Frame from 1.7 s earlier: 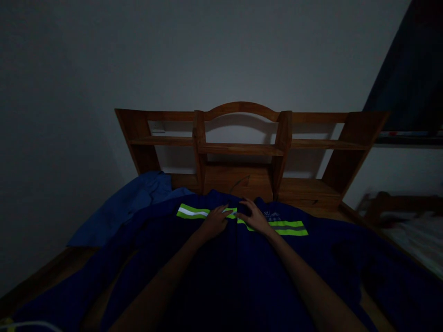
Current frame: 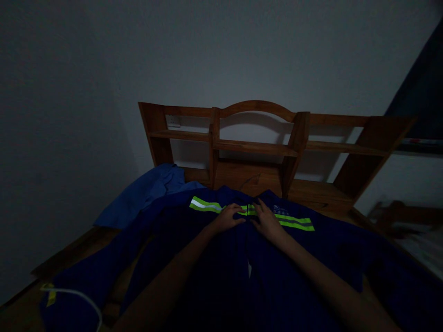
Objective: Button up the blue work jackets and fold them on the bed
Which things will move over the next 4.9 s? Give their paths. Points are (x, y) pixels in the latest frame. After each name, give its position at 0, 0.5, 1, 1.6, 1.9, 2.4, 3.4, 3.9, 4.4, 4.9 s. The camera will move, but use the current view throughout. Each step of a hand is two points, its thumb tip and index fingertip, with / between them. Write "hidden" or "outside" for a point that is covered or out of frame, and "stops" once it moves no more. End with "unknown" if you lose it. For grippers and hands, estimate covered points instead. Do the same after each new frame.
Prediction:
dark blue work jacket with reflective stripes: (249, 266) (249, 270) (250, 271) (249, 272) (250, 272) stops
right hand: (254, 220)/(253, 206) (259, 227)/(252, 222) (259, 224)/(252, 214) (257, 224)/(250, 216) (259, 220)/(252, 214) (261, 217)/(259, 217) (258, 221)/(256, 218) stops

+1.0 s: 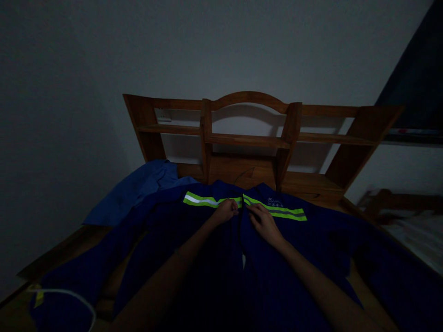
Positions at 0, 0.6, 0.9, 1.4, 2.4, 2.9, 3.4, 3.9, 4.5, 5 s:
left hand: (237, 213)/(237, 210) (237, 212)/(238, 210) (241, 207)/(244, 206) (246, 211)/(248, 208) (247, 211)/(243, 211) unknown

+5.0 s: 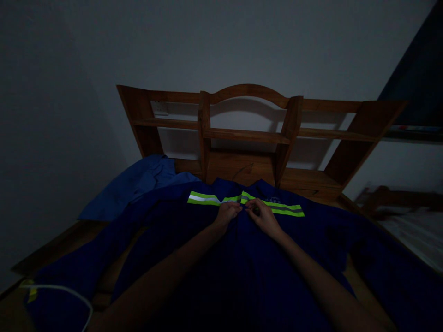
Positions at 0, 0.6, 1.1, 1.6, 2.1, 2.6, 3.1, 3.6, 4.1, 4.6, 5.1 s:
dark blue work jacket with reflective stripes: (243, 258) (242, 259) (243, 259) (243, 259) (243, 260) (243, 260) (243, 259) (240, 255) (245, 231) (242, 246) (244, 253)
right hand: (250, 210)/(247, 206) (249, 208)/(246, 204) (250, 206)/(250, 207) (251, 206)/(251, 209) (251, 207)/(251, 211) (252, 206)/(251, 209) (257, 202)/(256, 202) unknown

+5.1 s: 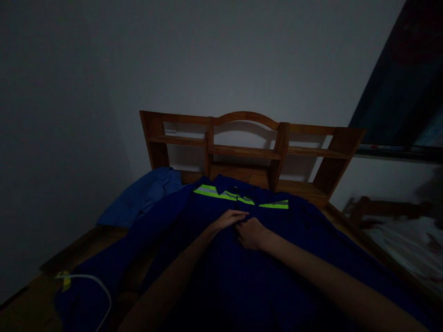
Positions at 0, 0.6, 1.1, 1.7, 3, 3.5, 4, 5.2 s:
dark blue work jacket with reflective stripes: (244, 253) (244, 252) (242, 250) (245, 243) (246, 250) (243, 250) stops
left hand: (246, 217)/(249, 214) (245, 218)/(248, 214) (243, 213)/(246, 211) (243, 226)/(244, 210) (240, 228)/(237, 225) (245, 219)/(241, 217) (244, 221)/(243, 219) (245, 221)/(239, 221)

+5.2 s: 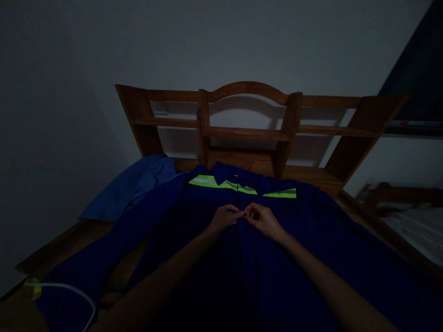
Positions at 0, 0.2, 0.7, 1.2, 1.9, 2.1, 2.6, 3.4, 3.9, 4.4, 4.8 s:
right hand: (248, 217)/(246, 214) (247, 217)/(246, 214) (247, 213)/(246, 214) (246, 215)/(246, 213) (247, 217)/(246, 212) (248, 217)/(246, 212) (249, 215)/(246, 212) (248, 215)/(246, 212) (246, 217)/(245, 211) (246, 217)/(245, 210) (255, 259)/(247, 254)

